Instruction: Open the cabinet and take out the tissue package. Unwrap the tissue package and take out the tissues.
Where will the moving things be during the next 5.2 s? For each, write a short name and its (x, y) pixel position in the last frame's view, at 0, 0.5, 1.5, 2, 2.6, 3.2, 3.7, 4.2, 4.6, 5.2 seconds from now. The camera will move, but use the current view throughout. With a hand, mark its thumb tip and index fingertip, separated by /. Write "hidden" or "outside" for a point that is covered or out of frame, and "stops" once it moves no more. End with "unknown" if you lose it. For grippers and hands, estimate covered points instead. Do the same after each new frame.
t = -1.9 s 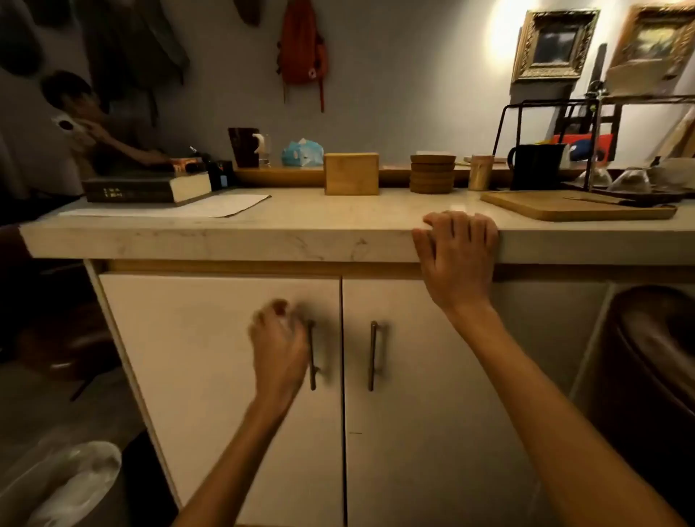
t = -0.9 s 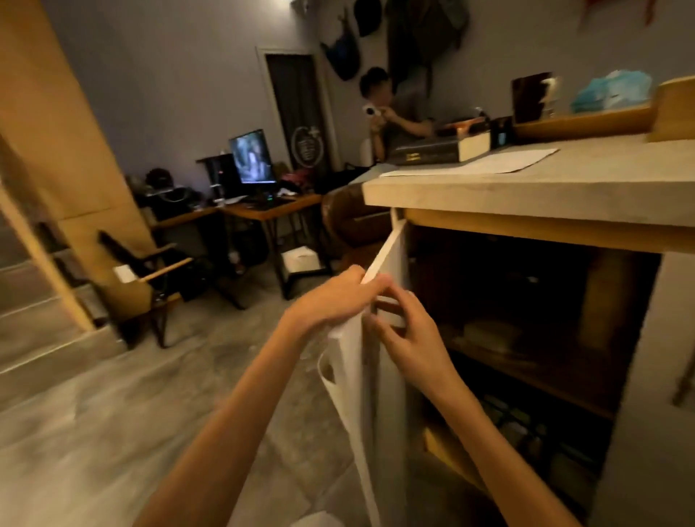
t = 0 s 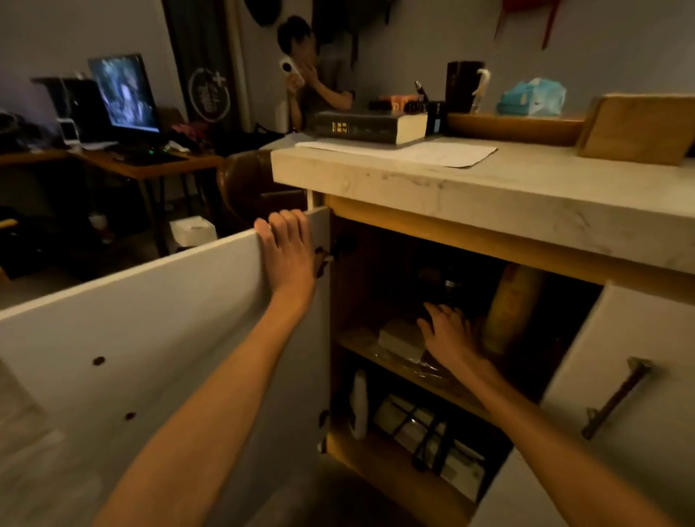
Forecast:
white cabinet door: (185, 375) (192, 372) (229, 414) (280, 451) (398, 395) (411, 365) (392, 328) stops
clear plastic bag: (404, 350) (402, 353) (399, 407) (445, 478) outside outside outside hidden hidden outside
stack of white tissues: (402, 340) (394, 345) (395, 381) (452, 461) outside outside outside hidden hidden outside
left hand: (306, 254)/(285, 219) (317, 259)/(289, 219) (181, 293)/(185, 296) (226, 355)/(255, 352) (539, 407)/(443, 299) (590, 336)/(498, 277) (545, 363)/(489, 301) unknown
right hand: (421, 320)/(427, 302) (382, 406)/(394, 333) (417, 390)/(374, 393) (444, 468)/(418, 444) outside outside outside/(646, 517) unknown

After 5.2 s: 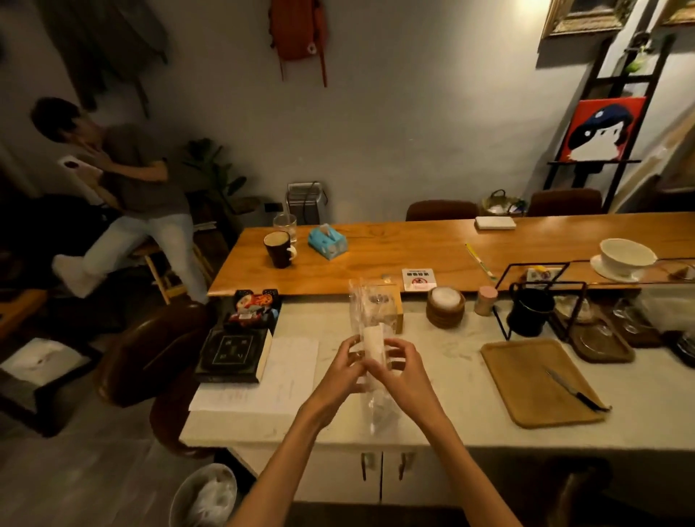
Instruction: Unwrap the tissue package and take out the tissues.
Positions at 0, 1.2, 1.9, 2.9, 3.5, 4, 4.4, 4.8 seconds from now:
clear plastic bag: (377, 353) (366, 333) (366, 298) (373, 320) (361, 328) (358, 319) (360, 320) (366, 323)
stack of white tissues: (374, 346) (357, 356) (359, 318) (364, 350) (357, 351) (349, 346) (353, 347) (357, 351)
left hand: (372, 357)/(367, 338) (352, 292)/(369, 291) (318, 265)/(329, 264) (335, 293)/(339, 291) (328, 292)/(336, 291) (322, 291)/(330, 290) (360, 298)/(365, 273) (363, 289)/(375, 280)
right hand: (365, 359)/(384, 340) (372, 297)/(370, 276) (414, 272)/(412, 274) (357, 272)/(352, 270) (330, 288)/(335, 285) (387, 276)/(422, 233) (394, 300)/(410, 277) (394, 303)/(411, 278)

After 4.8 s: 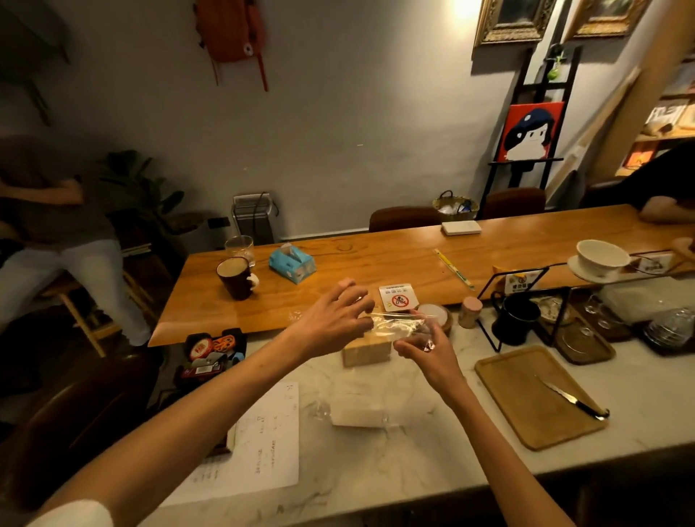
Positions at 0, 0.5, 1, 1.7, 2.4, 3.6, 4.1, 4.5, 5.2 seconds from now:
clear plastic bag: (364, 375) (360, 376) (365, 376) (356, 373) (347, 370) (393, 419) (400, 418) (397, 431) (375, 413)
stack of white tissues: (358, 413) (358, 419) (366, 412) (355, 401) (338, 383) (351, 414) (356, 437) (351, 440) (338, 422)
left hand: (356, 333)/(368, 320) (385, 334)/(389, 315) (401, 283)/(390, 263) (359, 295)/(355, 305) (348, 314)/(352, 322) (376, 360)/(358, 360) (377, 380)/(373, 355) (365, 386)/(368, 363) (359, 359)/(356, 352)
right hand: (395, 346)/(408, 312) (392, 349)/(408, 315) (400, 351)/(419, 312) (374, 339)/(368, 323) (369, 343)/(361, 309) (379, 464)/(360, 431) (368, 430)/(357, 395) (361, 434)/(352, 409) (350, 431)/(347, 404)

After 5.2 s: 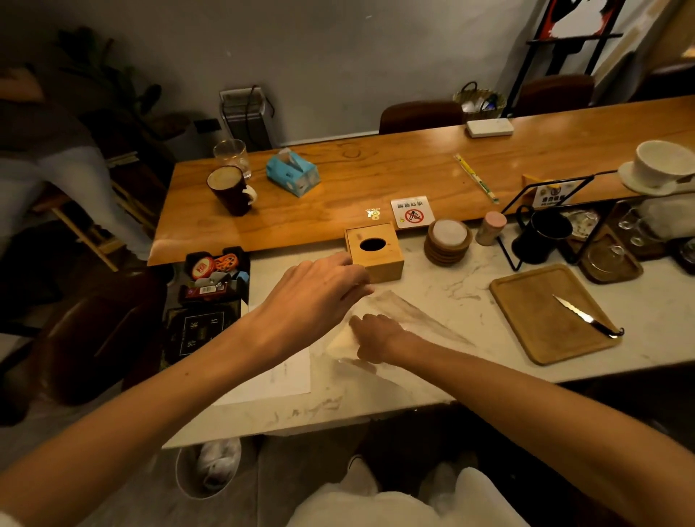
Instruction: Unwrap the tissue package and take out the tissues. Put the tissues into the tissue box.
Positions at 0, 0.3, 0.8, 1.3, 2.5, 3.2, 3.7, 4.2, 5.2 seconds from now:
clear plastic bag: (386, 331) (349, 312) (326, 278) (297, 254) (269, 302) stops
stack of white tissues: (347, 339) (347, 313) (481, 236) (456, 294) (448, 300) (448, 300) (448, 300) (448, 300) (462, 304)
wooden tissue box: (374, 252) (374, 252) (374, 252) (374, 252) (374, 252) (385, 306) (383, 319) (381, 316) (367, 319)
left hand: (373, 286)/(369, 276) (348, 248)/(347, 244) (289, 221)/(300, 222) (272, 294)/(282, 266) (329, 231)/(323, 236) (359, 299)/(383, 305) (359, 326)/(353, 308) (352, 320)/(348, 302) (463, 329)/(426, 316)
right hand: (359, 347)/(356, 322) (362, 324)/(356, 303) (494, 252)/(477, 243) (465, 292)/(460, 299) (410, 225)/(408, 235) (420, 298)/(398, 300) (402, 349)/(386, 317) (383, 265)/(383, 246) (472, 307)/(461, 290)

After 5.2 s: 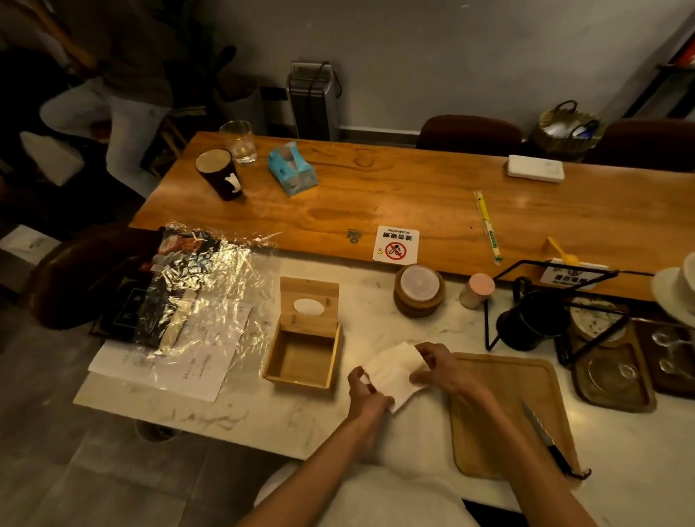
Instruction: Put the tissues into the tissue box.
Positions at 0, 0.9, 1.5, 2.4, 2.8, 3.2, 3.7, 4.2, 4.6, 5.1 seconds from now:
stack of white tissues: (395, 375) (410, 380) (409, 380) (407, 366) (305, 331) (302, 362) (303, 364) (301, 361) (286, 361) (296, 357)
wooden tissue box: (302, 350) (302, 350) (302, 350) (314, 351) (317, 353) (320, 351) (317, 349) (315, 346) (309, 346) (303, 348)
left hand: (391, 401)/(365, 368) (391, 395)/(392, 358) (390, 394)/(390, 358) (282, 337)/(283, 311) (286, 346)/(289, 320) (289, 348)/(289, 322) (285, 357)/(286, 321) (285, 355)/(288, 322) (283, 348)/(286, 322) (277, 296)/(283, 286)
right hand: (412, 381)/(412, 355) (415, 390)/(437, 357) (410, 393)/(439, 357) (412, 373)/(407, 361) (313, 341)/(317, 312) (300, 362)/(302, 342) (297, 353)/(295, 343) (293, 363)/(303, 339) (293, 349)/(297, 339) (371, 322)/(363, 314)

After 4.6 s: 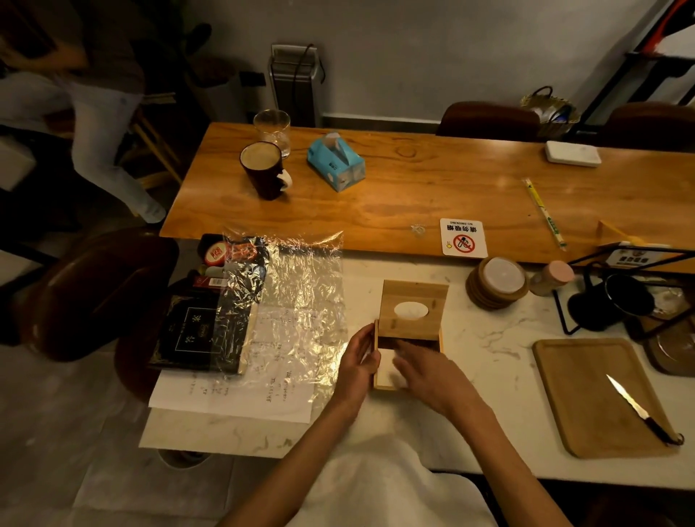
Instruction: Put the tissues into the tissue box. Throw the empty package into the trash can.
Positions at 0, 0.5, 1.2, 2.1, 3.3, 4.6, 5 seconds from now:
clear plastic bag: (280, 315) (280, 315) (280, 315) (280, 315) (280, 315) (315, 248) (407, 339)
stack of white tissues: (395, 369) (411, 364) (411, 364) (411, 364) (411, 364) hidden hidden
wooden tissue box: (409, 350) (410, 354) (411, 355) (403, 355) (401, 275) stops
left hand: (377, 356)/(373, 327) (376, 302)/(368, 290) (387, 323)/(380, 301) (407, 405)/(391, 350) (388, 288)/(368, 267) (221, 307)/(223, 300) (293, 398)/(303, 349)
right hand: (399, 356)/(393, 344) (489, 319)/(459, 310) (451, 331)/(443, 307) (409, 421)/(429, 358) (433, 292)/(448, 278) (397, 308)/(395, 300) (521, 368)/(533, 321)

